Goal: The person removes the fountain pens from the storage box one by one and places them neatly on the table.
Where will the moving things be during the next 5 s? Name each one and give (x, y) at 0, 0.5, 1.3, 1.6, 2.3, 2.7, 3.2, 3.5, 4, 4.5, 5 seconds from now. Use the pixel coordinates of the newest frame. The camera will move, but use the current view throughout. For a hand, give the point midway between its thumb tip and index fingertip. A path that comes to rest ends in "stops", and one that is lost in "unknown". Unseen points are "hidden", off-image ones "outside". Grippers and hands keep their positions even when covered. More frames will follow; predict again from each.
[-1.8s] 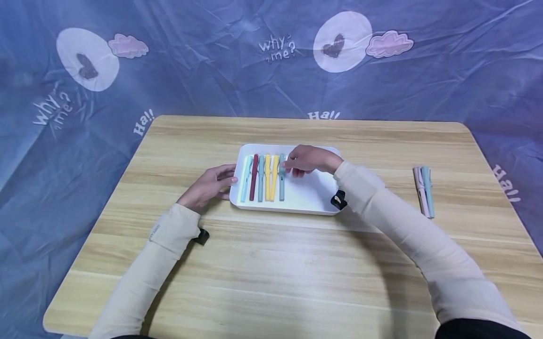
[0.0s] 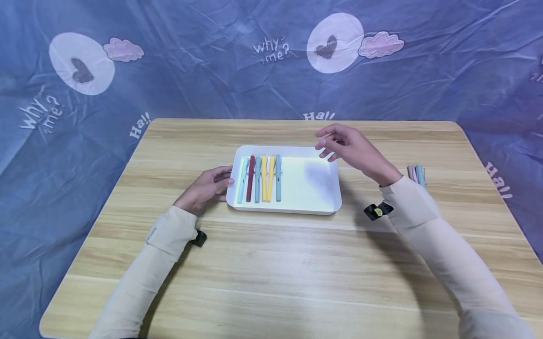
pale pink fountain pen: (412, 174) (412, 174) (412, 174) (412, 174) (416, 193) (416, 194) (414, 193) (414, 192) (410, 192) (406, 191) (395, 183)
right hand: (326, 138) (354, 142) (405, 157) (416, 165) (424, 176) (426, 180) (427, 180) (426, 180) (421, 183) (417, 185) (405, 176)

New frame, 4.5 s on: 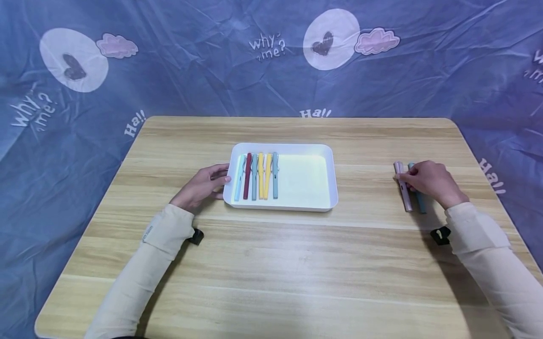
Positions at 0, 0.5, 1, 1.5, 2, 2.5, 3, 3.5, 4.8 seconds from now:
pale pink fountain pen: (403, 186) (394, 179) (380, 165) (359, 152) (336, 147) (313, 147) (294, 152) (283, 160) (280, 177)
right hand: (412, 181) (401, 172) (389, 157) (366, 144) (342, 138) (319, 138) (298, 143) (288, 153) (285, 172)

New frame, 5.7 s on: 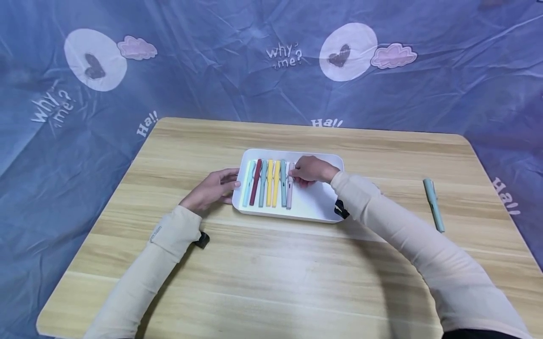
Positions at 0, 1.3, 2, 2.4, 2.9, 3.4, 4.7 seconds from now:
right hand: (299, 178) (318, 147) (371, 143) (400, 148) (434, 155) (454, 164) (448, 196)

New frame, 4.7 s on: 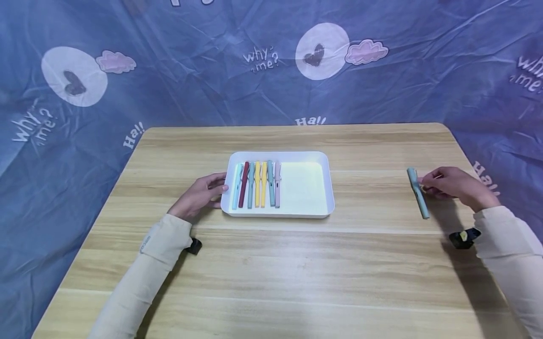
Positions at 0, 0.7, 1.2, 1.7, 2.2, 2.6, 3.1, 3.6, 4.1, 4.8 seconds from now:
teal fountain pen: (418, 193) (416, 193) (411, 191) (400, 177) (381, 162) (371, 158) (347, 153) (325, 156) (305, 161) (290, 168)
right hand: (428, 184) (421, 187) (418, 185) (407, 171) (390, 155) (379, 150) (353, 145) (331, 148) (312, 154) (295, 163)

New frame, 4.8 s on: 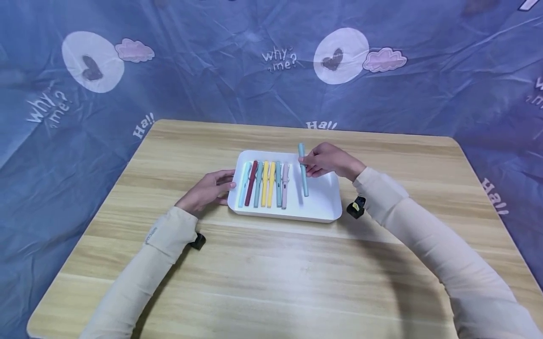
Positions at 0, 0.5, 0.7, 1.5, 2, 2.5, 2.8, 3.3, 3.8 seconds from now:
teal fountain pen: (304, 169) (297, 175) (295, 171) (295, 181) (292, 187) stops
right hand: (307, 165) (301, 170) (299, 167) (300, 177) (296, 183) stops

